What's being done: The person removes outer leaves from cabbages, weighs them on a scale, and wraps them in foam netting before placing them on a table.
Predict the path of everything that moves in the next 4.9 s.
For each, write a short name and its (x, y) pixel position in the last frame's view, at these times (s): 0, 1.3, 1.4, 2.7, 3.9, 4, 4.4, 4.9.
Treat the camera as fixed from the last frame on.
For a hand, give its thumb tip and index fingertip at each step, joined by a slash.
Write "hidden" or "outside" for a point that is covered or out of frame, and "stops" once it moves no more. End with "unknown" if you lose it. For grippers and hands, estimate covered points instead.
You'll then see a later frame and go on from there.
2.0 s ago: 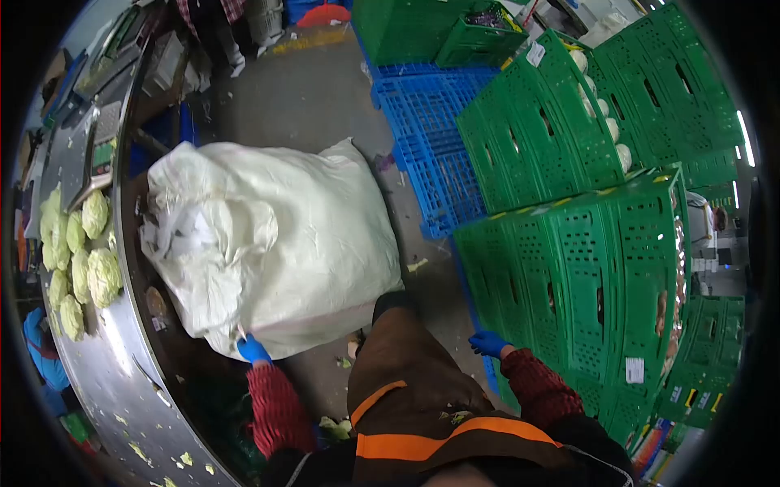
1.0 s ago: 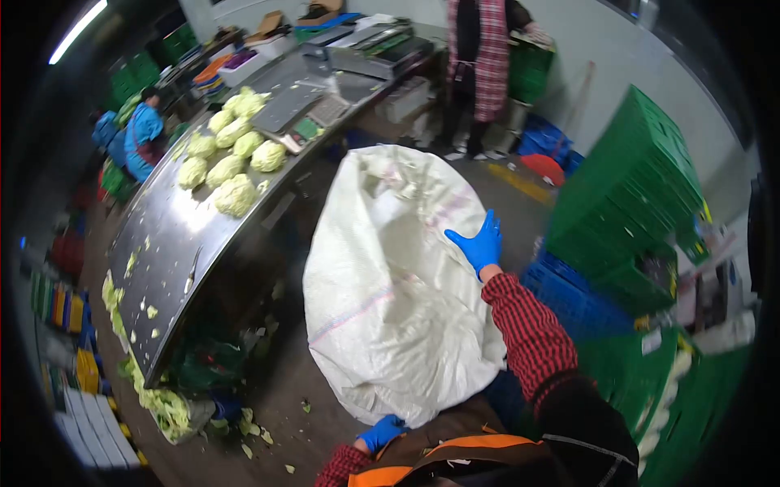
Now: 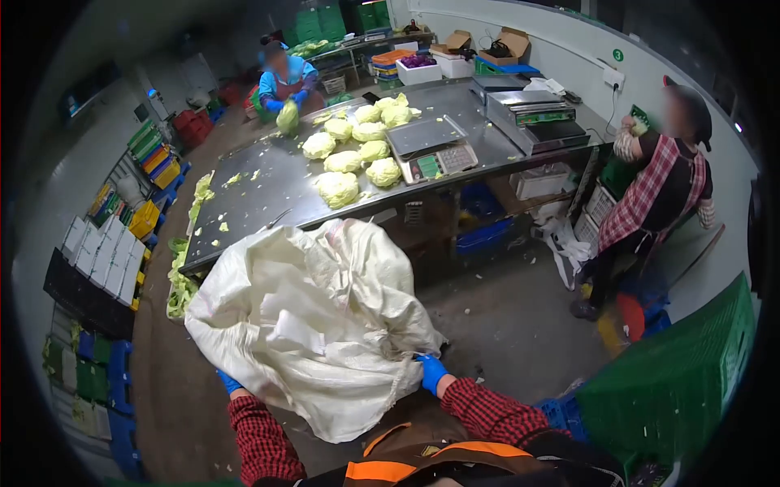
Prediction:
large white woven sack: (314, 323) (344, 227) stops
pale green cabbage: (338, 189) (338, 189) (338, 189) (406, 131) (419, 121) stops
white foam net sleeve: hidden hidden hidden (333, 231) (386, 118) (379, 125) (352, 124) (383, 92)
left hand: (225, 353)/(229, 345) (377, 199)/(366, 201) (389, 199)/(371, 205) (325, 209)/(324, 215) (382, 117)/(380, 119) (376, 122)/(373, 123) (345, 123)/(344, 126) (372, 110)/(371, 114)
right hand: (414, 359)/(407, 357) (402, 134)/(399, 138) (382, 145)/(378, 145) (412, 120)/(412, 125) (386, 106)/(387, 113) (378, 107)/(379, 114) (367, 107)/(362, 109) (390, 84)/(389, 76)

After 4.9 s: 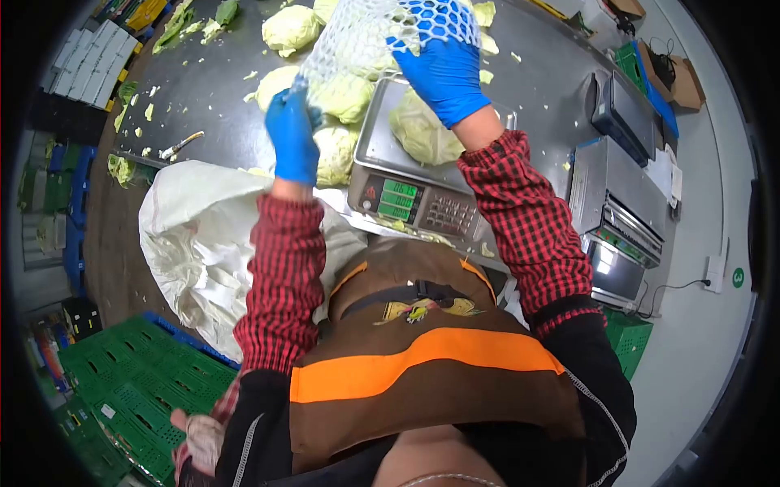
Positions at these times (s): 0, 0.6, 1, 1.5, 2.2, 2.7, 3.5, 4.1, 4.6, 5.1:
pale green cabbage: (427, 127) (427, 127) (432, 127) (463, 203) (467, 165) (459, 132) (459, 132) (459, 132) (465, 139) (543, 171)
pale green cabbage: (366, 52) (366, 52) (366, 52) (366, 52) (366, 52) (364, 43) (345, 49) (290, 62) (382, 120) (389, 118)
white foam net sleeve: (378, 37) (465, 105) (429, 102) (462, 197) (464, 170) (458, 139) (458, 139) (458, 139) (464, 139) (543, 171)
left hand: (309, 84)/(308, 89) (454, 132)/(444, 120) (400, 99)/(407, 101) (431, 142)/(444, 146) (356, 64)/(358, 82) (364, 57)/(333, 60) (338, 39)/(341, 43) (267, 65)/(279, 65) (361, 128)/(368, 124) (264, 208)/(253, 206)
right hand: (392, 39)/(406, 9) (502, 107)/(495, 88) (453, 103)/(445, 93) (490, 156)/(473, 157) (507, 151)/(485, 150) (480, 66)/(481, 70) (566, 152)/(558, 154) (499, 131)/(497, 136) (489, 143)/(485, 136) (553, 187)/(542, 187)

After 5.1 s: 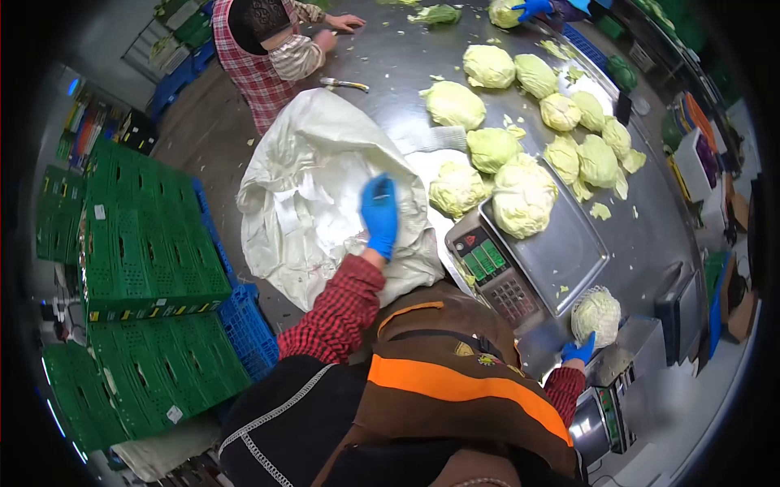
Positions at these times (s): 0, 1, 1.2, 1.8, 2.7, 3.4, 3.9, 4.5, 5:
pale green cabbage: (524, 196) (524, 196) (524, 196) (524, 196) (524, 196) (524, 196) (516, 200) (533, 219) (568, 354)
white foam net sleeve: hidden (364, 183) (388, 197) (503, 156) (556, 211) (569, 161) (524, 186) (533, 219) (565, 354)
left hand: (393, 188)/(385, 179) (347, 187)/(339, 179) (380, 203)/(367, 194) (465, 186)/(470, 171) (531, 228)/(531, 217) (561, 161)/(554, 159) (513, 155)/(519, 159) (518, 183)/(527, 194) (562, 299)/(558, 297)
right hand: (595, 334)/(586, 329) (405, 183)/(402, 180) (389, 179)/(393, 183) (494, 189)/(483, 192) (553, 219)/(567, 201) (581, 187)/(580, 178) (546, 187)/(541, 187) (565, 235)/(559, 224) (581, 368)/(576, 361)

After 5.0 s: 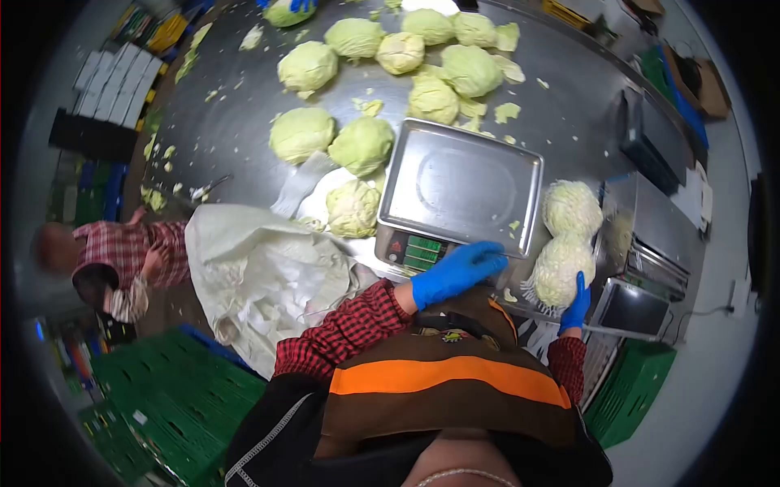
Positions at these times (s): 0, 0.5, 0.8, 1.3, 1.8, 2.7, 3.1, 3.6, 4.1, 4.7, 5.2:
pale green cabbage: (302, 134) (302, 134) (295, 101) (454, 193) (453, 195) (465, 235) (465, 235) (465, 235) (465, 235) (457, 194) (467, 227)
white foam net sleeve: (301, 184) (301, 184) (301, 184) (308, 162) (323, 124) (391, 208) (435, 187) (416, 175) (495, 154) (458, 164) (464, 233)
left hand: (503, 268)/(504, 257) (281, 135)/(285, 141) (294, 109)/(279, 105) (381, 174)/(373, 146) (322, 138)/(312, 132) (382, 231)/(384, 225) (416, 242)/(420, 214) (407, 188)/(400, 172) (426, 178)/(430, 190) (424, 159)/(424, 169) (432, 201)/(439, 197)
right hand: (585, 276)/(577, 268) (574, 220)/(573, 211) (519, 201)/(516, 193) (477, 195)/(493, 165) (485, 180)/(496, 159) (427, 219)/(423, 221) (416, 228)/(416, 228) (393, 353)/(383, 342) (500, 189)/(518, 163) (482, 157)/(481, 150) (496, 197)/(488, 191)

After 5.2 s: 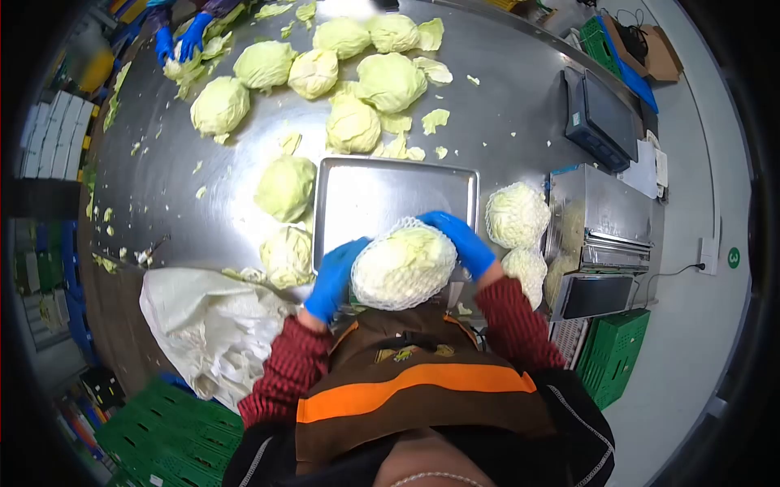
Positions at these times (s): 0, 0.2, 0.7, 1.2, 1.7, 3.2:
pale green cabbage: (403, 265) (409, 243) (514, 145) stops
pale green cabbage: (391, 82) (391, 82) (391, 82) (396, 63) (411, 186) (402, 204)
white foam net sleeve: (403, 263) (407, 249) (514, 147) stops
left hand: (361, 251)/(368, 241) (362, 231)/(376, 225) (391, 186)/(396, 180) (247, 255)/(250, 246) (214, 350)/(213, 345) (244, 405)/(219, 392)
right hand: (429, 233)/(419, 226) (437, 243)/(444, 217) (511, 121)/(534, 103) (393, 80)/(408, 54) (439, 168)/(427, 162) (241, 403)/(235, 399)

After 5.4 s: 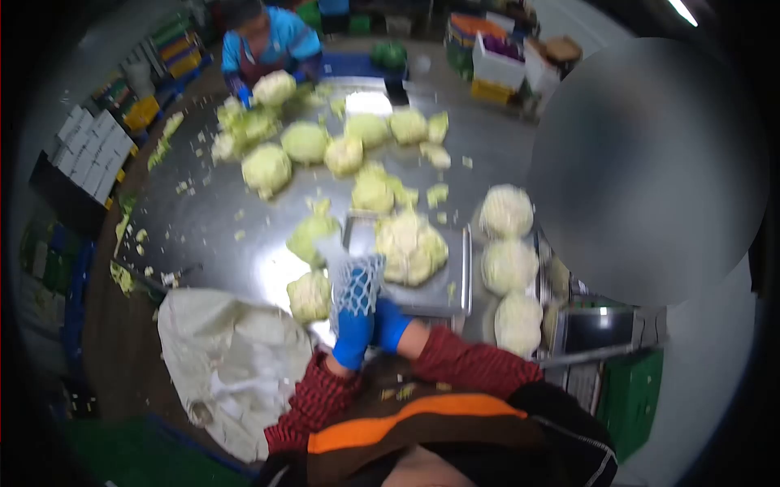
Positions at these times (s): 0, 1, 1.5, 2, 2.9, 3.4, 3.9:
pale green cabbage: (409, 248) (410, 274) (489, 263) (530, 230) stops
pale green cabbage: (274, 88) (274, 88) (274, 88) (345, 152) (396, 266) (362, 279) (346, 298)
white foam net sleeve: (353, 280) (410, 271) (489, 263) (530, 230) stops
white foam net sleeve: hidden hidden hidden hidden hidden (219, 388) (270, 393)
left hand: (364, 293)/(364, 270) (383, 244)/(392, 234) (453, 248)/(460, 268) (341, 157)/(342, 169) (328, 302)/(321, 291) (221, 381)/(221, 391) (261, 406)/(256, 397)
right hand: (350, 320)/(341, 303) (428, 237)/(419, 246) (522, 255)/(508, 246) (556, 250)/(561, 251) (422, 257)/(427, 240) (354, 283)/(348, 276) (283, 378)/(269, 366)

